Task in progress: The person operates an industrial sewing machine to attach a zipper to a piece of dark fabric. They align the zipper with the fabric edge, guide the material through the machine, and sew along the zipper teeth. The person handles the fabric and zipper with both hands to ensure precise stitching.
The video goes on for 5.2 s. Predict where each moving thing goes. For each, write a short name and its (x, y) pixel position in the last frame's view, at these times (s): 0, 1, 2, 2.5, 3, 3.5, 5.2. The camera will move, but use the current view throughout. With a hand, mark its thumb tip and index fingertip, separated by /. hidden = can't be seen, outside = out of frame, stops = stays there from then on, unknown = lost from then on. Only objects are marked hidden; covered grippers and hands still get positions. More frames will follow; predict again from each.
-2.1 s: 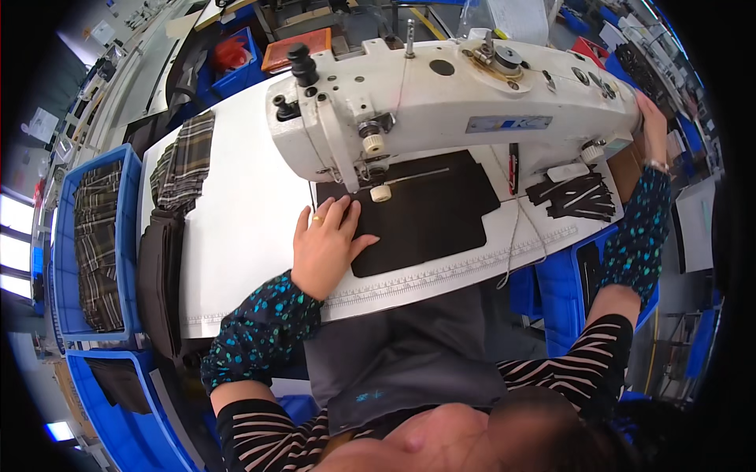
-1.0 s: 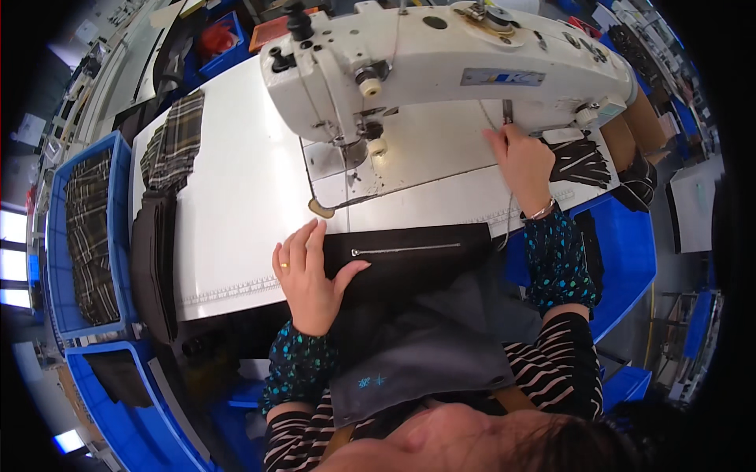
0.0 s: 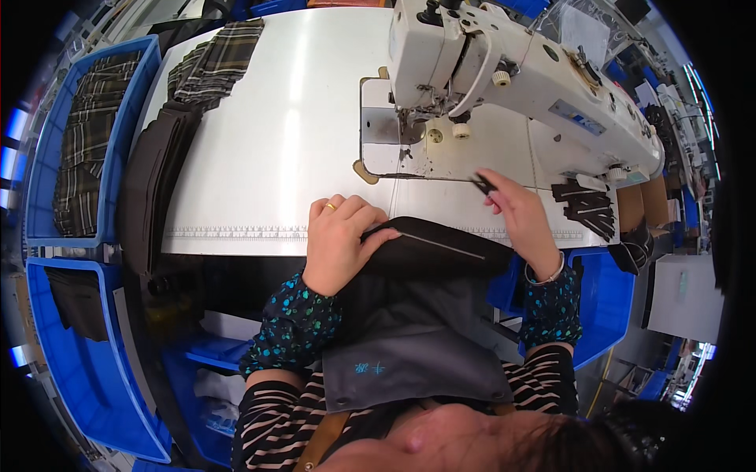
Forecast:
dark fabric panel with sewn zipper: (431, 248) (435, 255) (591, 309) (577, 279) hidden hidden hidden
red and black thread snips: (486, 185) (517, 150) (553, 162) stops
left hand: (393, 234)/(378, 224) (387, 238)/(377, 233) (348, 216)/(344, 201) (340, 213)/(340, 206) (357, 231)/(354, 221) (291, 143)/(281, 136) (263, 181)/(259, 171)
right hand: (488, 199)/(481, 185) (514, 161)/(519, 146) (611, 318)/(616, 318) (603, 238)/(604, 235) (594, 205)/(591, 194) (490, 223)/(485, 208) (593, 216)/(594, 207)

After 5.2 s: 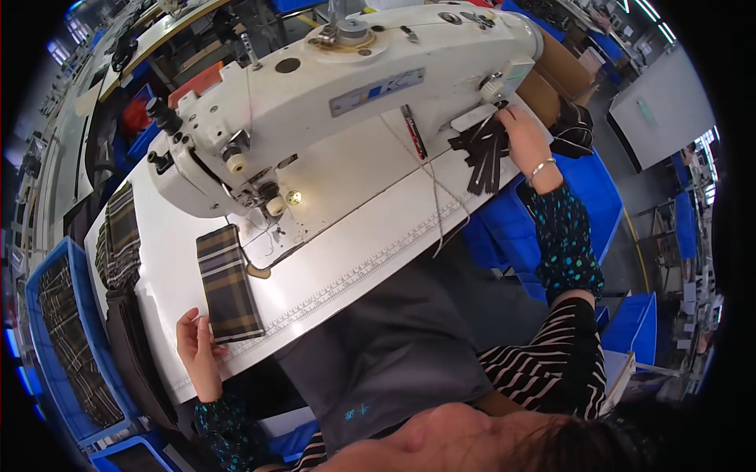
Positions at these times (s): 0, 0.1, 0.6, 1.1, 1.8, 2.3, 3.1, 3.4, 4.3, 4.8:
dark brown zipper: hidden hidden hidden (497, 139) (520, 124) (389, 291) (342, 271) (344, 269) (326, 257) (335, 249)
plaid fabric piece: (229, 284) (229, 284) (226, 285) (226, 287) (225, 290) (288, 295) (297, 269) (300, 268) (309, 268) (311, 255)
left hand: (200, 320)/(196, 311) (201, 321)/(198, 313) (199, 321)/(197, 314) (199, 321)/(199, 316) (205, 322)/(201, 315) (277, 319)/(248, 295) (241, 239)/(224, 215) (263, 265)/(268, 259) (287, 262)/(276, 232) (283, 251)/(267, 222)
right hand: (501, 138)/(495, 130) (514, 138)/(512, 128) (488, 128)/(502, 136) (492, 112)/(498, 120) (526, 115)/(524, 108) (355, 268)/(337, 257) (313, 249)/(301, 244) (317, 247)/(300, 245) (307, 233)/(291, 229) (306, 222)/(290, 220)

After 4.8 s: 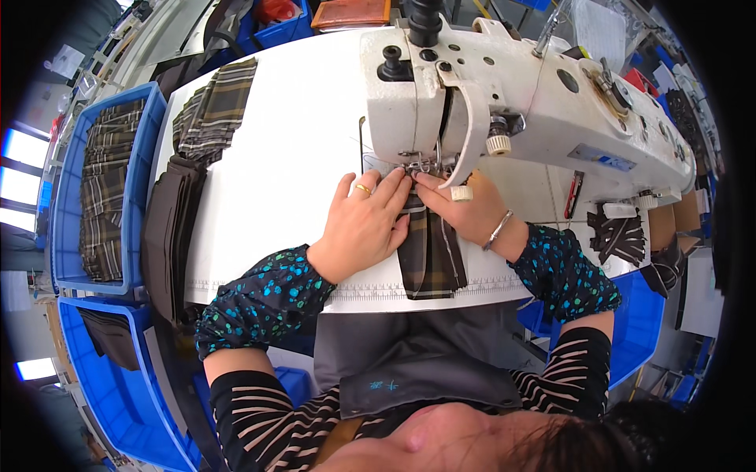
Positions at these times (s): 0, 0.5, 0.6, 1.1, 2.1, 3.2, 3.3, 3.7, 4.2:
dark brown zipper: (449, 245) (450, 269) (451, 260) (453, 264) (460, 307) (460, 280) (457, 292) (478, 301) (444, 271)
plaid fabric piece: (425, 238) (431, 268) (430, 252) (429, 239) (427, 227) (428, 226) stops
left hand: (401, 219)/(403, 182) (404, 254)/(409, 213) (402, 238)/(406, 197) (401, 222)/(407, 188) (409, 247)/(405, 197) (410, 249)/(408, 200) (410, 247)/(408, 200) (417, 254)/(406, 199) (418, 262)/(407, 197)
right hand: (437, 204)/(423, 193) (433, 236)/(423, 220) (430, 220)/(420, 204) (429, 222)/(416, 205) (439, 288)/(454, 267) (439, 255)/(439, 250) (436, 272)/(436, 268) (452, 289)/(451, 284) (458, 280)/(452, 270)

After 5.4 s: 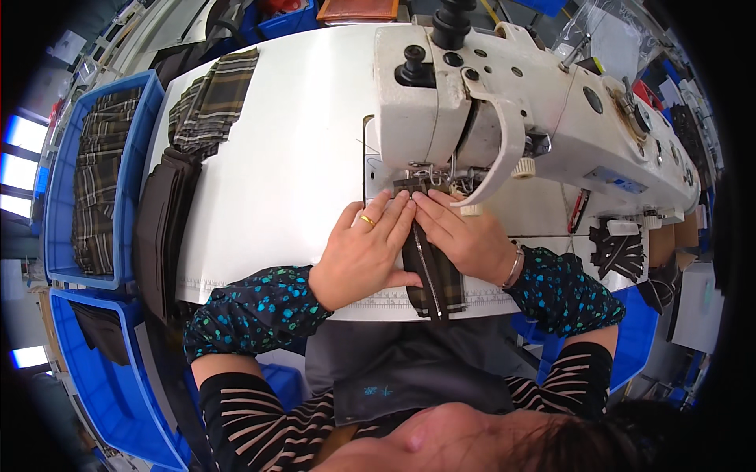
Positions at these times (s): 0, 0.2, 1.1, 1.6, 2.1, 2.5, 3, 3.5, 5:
dark brown zipper: (423, 254) (421, 254) (427, 252) (428, 250) (417, 231) (417, 233) (418, 234) (423, 240) (416, 277)
plaid fabric piece: (439, 254) (438, 254) (441, 254) (443, 252) (445, 229) (446, 233) (447, 232) (450, 255) (439, 259)
left hand: (415, 281)/(407, 202) (415, 279)/(403, 201) (415, 277)/(408, 203) (412, 268)/(409, 195) (404, 292)/(421, 265) (408, 301)/(421, 278) (411, 302)/(426, 280) (410, 305)/(430, 284) (407, 289)/(414, 243)
right hand: (436, 236)/(419, 210) (432, 238)/(416, 203) (439, 240)/(424, 199) (439, 231)/(425, 192) (440, 306)/(431, 287) (429, 323)/(419, 310) (424, 327)/(422, 312) (425, 258)/(421, 214) (422, 269)/(423, 218)

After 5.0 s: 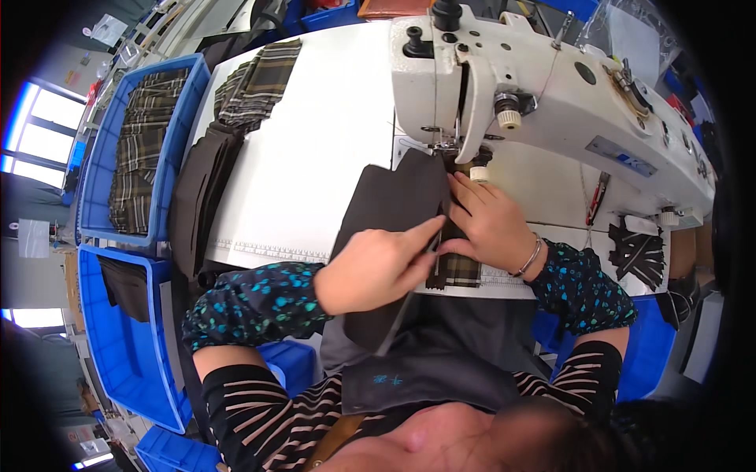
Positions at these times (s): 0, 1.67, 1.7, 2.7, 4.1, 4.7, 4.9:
dark brown zipper: (437, 257) (440, 235) (440, 235) (441, 233) (442, 234) (442, 228) (442, 227)
dark fabric panel with slit: (387, 236) (402, 231) (402, 229) (405, 223) stops
left hand: (425, 261)/(436, 219) (426, 174)/(428, 153) (426, 172)/(427, 152) (424, 215)/(436, 183) stops
right hand: (444, 250)/(448, 200) (450, 251)/(446, 206) (449, 251)/(446, 206) (451, 250)/(455, 215) (451, 249)/(451, 211) (451, 231)/(452, 181) (451, 233)/(452, 181)

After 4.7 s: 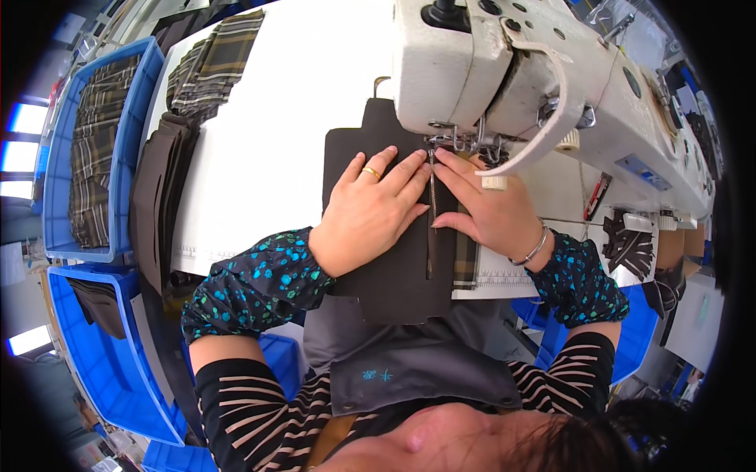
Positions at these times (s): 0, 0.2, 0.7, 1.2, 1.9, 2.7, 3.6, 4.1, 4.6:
dark brown zipper: (432, 222) (432, 220) (433, 216) (433, 201) (434, 205) (428, 208) stops
plaid fabric piece: (465, 236) (466, 238) (467, 236) (467, 222) (466, 213) (465, 212) (466, 215) (467, 194) (471, 186)
dark fabric panel with slit: (390, 217) (391, 217) (392, 212) (388, 207) (390, 201) (388, 208) stops
left hand: (420, 207)/(424, 166) (417, 205)/(425, 168) (417, 200)/(425, 164) (418, 315)/(429, 256) (386, 264)/(402, 250) (392, 299)/(420, 275) (406, 310)/(419, 276) (411, 298)/(419, 270) (421, 237)/(430, 171)
right hand: (441, 223)/(441, 168) (441, 224)/(442, 168) (441, 221)/(441, 164) (477, 230)/(480, 206) (450, 288)/(444, 277) (436, 296)/(448, 302) (434, 307)/(450, 310) (432, 274)/(429, 229) (435, 278)/(433, 228)

